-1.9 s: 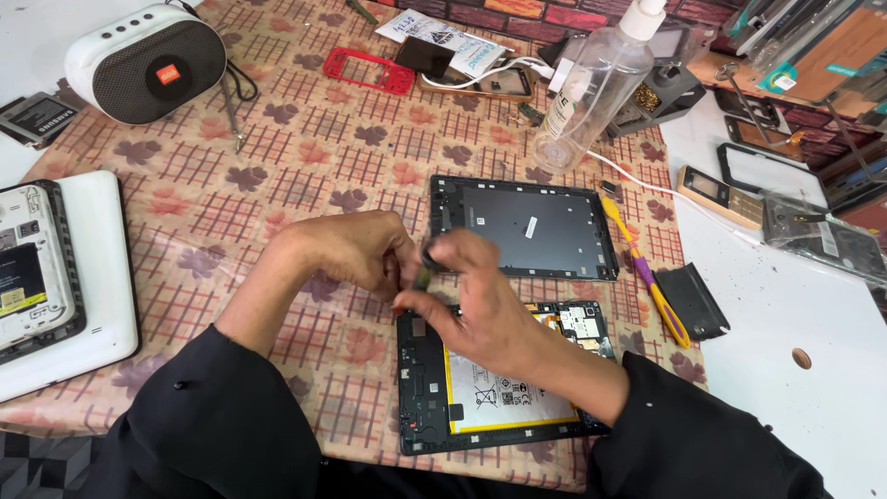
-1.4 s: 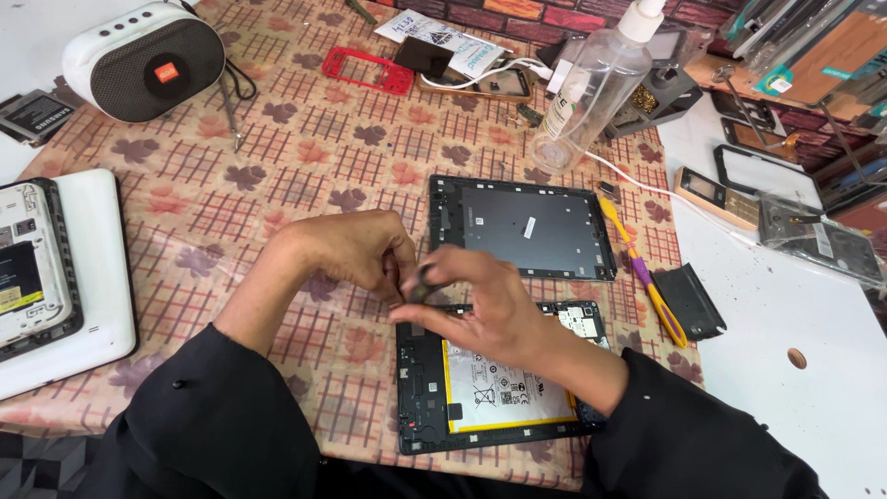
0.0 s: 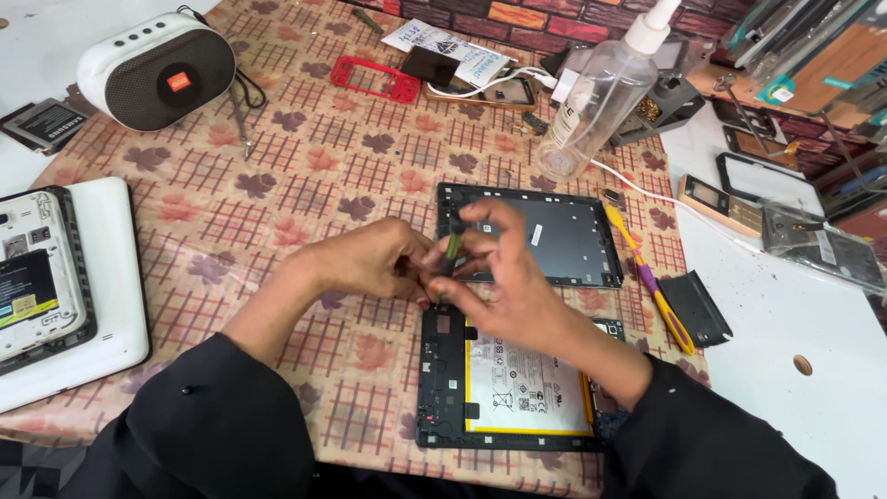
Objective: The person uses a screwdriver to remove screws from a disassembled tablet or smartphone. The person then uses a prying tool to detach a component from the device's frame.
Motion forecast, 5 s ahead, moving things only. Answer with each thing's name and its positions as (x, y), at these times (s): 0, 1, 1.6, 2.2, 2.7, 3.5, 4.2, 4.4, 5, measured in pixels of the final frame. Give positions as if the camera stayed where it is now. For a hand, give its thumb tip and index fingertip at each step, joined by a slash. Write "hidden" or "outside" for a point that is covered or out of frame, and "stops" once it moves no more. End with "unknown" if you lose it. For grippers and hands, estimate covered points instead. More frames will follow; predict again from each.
black and green precision screwdriver: (449, 256) (504, 217) (511, 222) (487, 287) stops
left hand: (422, 305)/(429, 294) (427, 319)/(437, 299) (427, 313)/(441, 297) (429, 328)/(442, 300) (429, 328)/(443, 299) (425, 356)/(449, 297) stops
right hand: (438, 284)/(465, 219) (500, 231)/(544, 180) (515, 229)/(557, 175) (490, 296)/(528, 236) (486, 299)/(522, 238) stops

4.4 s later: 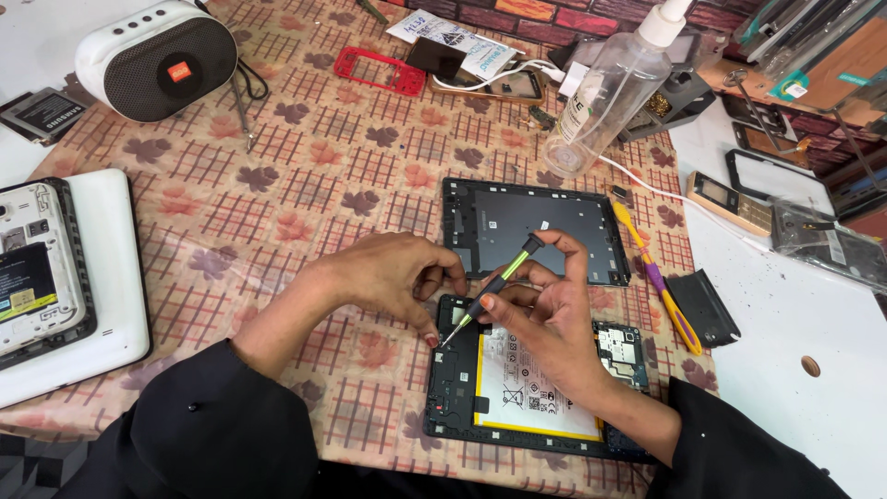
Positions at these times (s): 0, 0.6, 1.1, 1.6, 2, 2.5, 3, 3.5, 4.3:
black and green precision screwdriver: (493, 287) (492, 288) (470, 304) (463, 317) (457, 309) (453, 309) (462, 297) (469, 298) (516, 207)
left hand: (427, 347)/(452, 292) (428, 348)/(452, 293) (425, 344)/(431, 297) (419, 334)/(440, 301) (421, 335)/(438, 299) (422, 327)/(435, 295) (423, 336)/(425, 294) (421, 336)/(441, 295) (423, 337)/(433, 298)
right hand: (492, 299)/(533, 235) (491, 300)/(533, 236) (468, 331)/(500, 270) (437, 348)/(480, 286) (453, 330)/(462, 284) (465, 331)/(475, 286) (460, 324)/(485, 273) (451, 320)/(496, 258) (513, 224)/(562, 171)

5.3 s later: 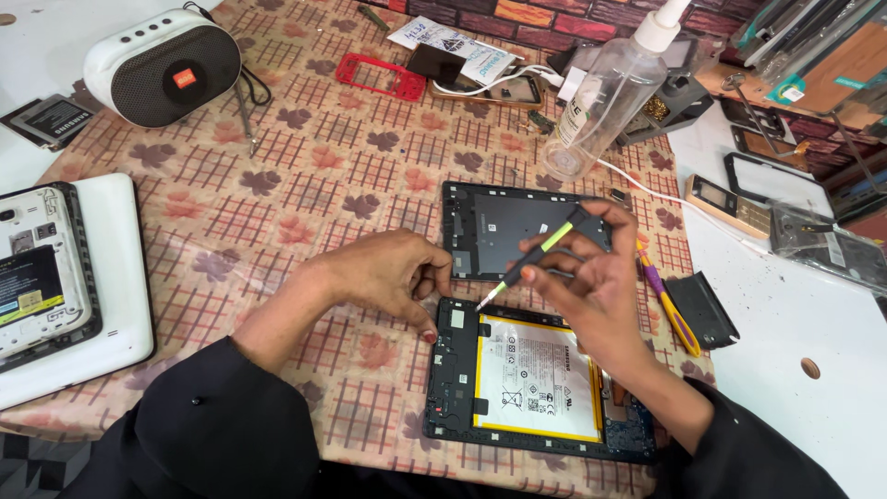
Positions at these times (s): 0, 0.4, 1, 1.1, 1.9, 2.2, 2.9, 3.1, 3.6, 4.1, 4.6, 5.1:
black and green precision screwdriver: (531, 256) (528, 286) (509, 228) (508, 228) (533, 280) (526, 291) (525, 295) (525, 295) (529, 294) (490, 318) (516, 317) (483, 318)
left hand: (426, 339)/(433, 299) (430, 340)/(427, 302) (435, 315)/(431, 289) (436, 315)/(436, 281) (426, 339)/(455, 292) (422, 344)/(453, 305) (431, 348)/(457, 322) (431, 343)/(457, 323) (429, 340)/(457, 323) (429, 343)/(455, 323) (432, 343)/(459, 320) (442, 283)/(449, 269)
right hand: (531, 271)/(580, 211) (524, 306)/(566, 241) (508, 240)/(559, 197) (504, 245)/(554, 202) (536, 295)/(581, 236) (525, 308)/(565, 248) (528, 310)/(567, 252) (528, 310)/(567, 251) (530, 311)/(574, 255) (487, 344)/(514, 294) (489, 334)/(543, 282) (480, 348)/(498, 304)

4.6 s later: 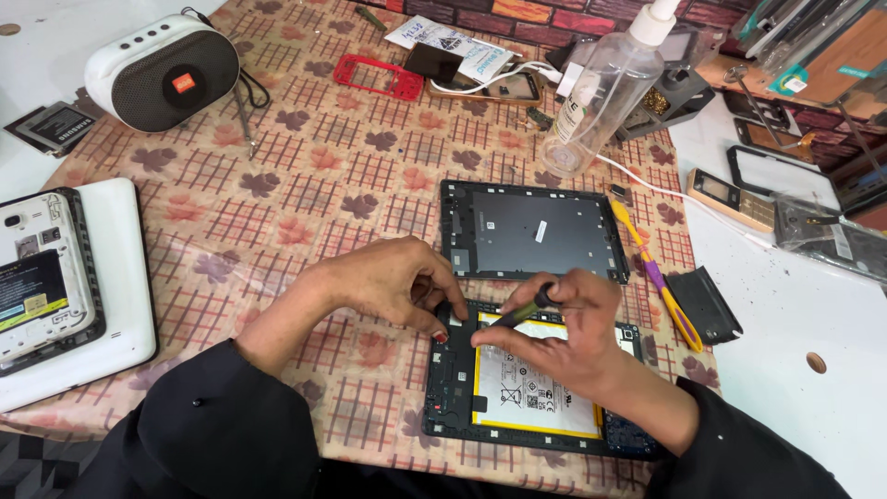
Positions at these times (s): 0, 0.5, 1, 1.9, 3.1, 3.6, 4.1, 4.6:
black and green precision screwdriver: (517, 315) (483, 316) (485, 302) (487, 322) (558, 206) (557, 212) (521, 316) (502, 350)
left hand: (434, 342)/(460, 319) (443, 282)/(450, 268) (434, 263)/(442, 239) (435, 265)/(446, 237) (437, 259)/(444, 241) (446, 286)/(454, 267) (457, 342)/(474, 316) (453, 358)/(473, 326)
right hand: (490, 333)/(542, 279) (482, 346)/(498, 302) (486, 323)/(505, 285) (485, 346)/(505, 301) (558, 224)/(595, 161) (558, 227)/(591, 164) (529, 334)/(553, 257) (511, 367)/(544, 297)

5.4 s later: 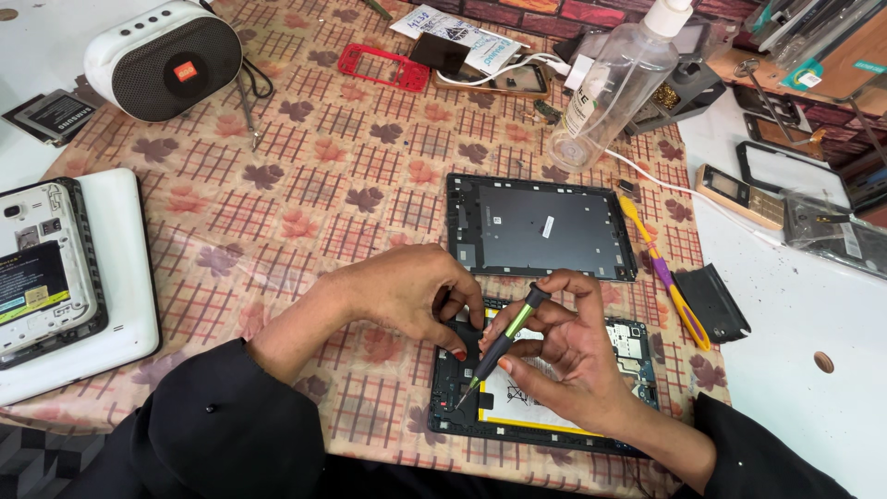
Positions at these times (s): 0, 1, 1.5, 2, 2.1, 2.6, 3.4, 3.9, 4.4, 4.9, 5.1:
black and green precision screwdriver: (500, 344) (499, 343) (484, 361) (491, 386) (482, 386) (477, 370) (473, 377) (470, 386) (547, 211) (574, 207) (569, 210)
left hand: (454, 358)/(473, 328) (453, 359)/(472, 330) (450, 357)/(472, 331) (450, 358)/(469, 329) (450, 353)/(474, 328) (446, 357)/(471, 329) (432, 365)/(468, 329) (424, 363)/(470, 334) (438, 325)/(430, 299) (434, 337)/(438, 311) (435, 337)/(431, 313)
right hand: (507, 362)/(538, 287) (507, 359)/(538, 285) (490, 388)/(509, 324) (465, 414)/(507, 354) (472, 422)/(501, 366) (470, 377)/(494, 341) (462, 416)/(499, 357) (451, 417)/(477, 357) (536, 224)/(592, 175) (569, 221)/(614, 155) (561, 228)/(602, 163)

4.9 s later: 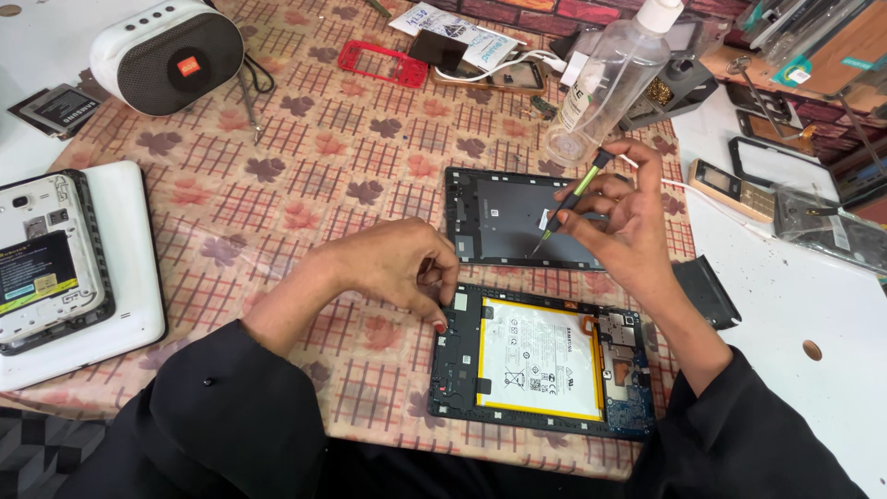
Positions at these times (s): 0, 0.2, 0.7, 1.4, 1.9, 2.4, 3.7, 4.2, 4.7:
black and green precision screwdriver: (570, 201) (565, 204) (567, 203) (500, 277) (491, 282) (493, 282) (478, 299) (482, 301) (468, 347)
right hand: (565, 215)/(609, 149) (557, 222)/(597, 157) (559, 221)/(599, 157) (495, 290)/(534, 213) (486, 295)/(521, 221) (490, 295)/(525, 220) (472, 328)/(500, 269) (466, 339)/(511, 274) (462, 372)/(488, 344)

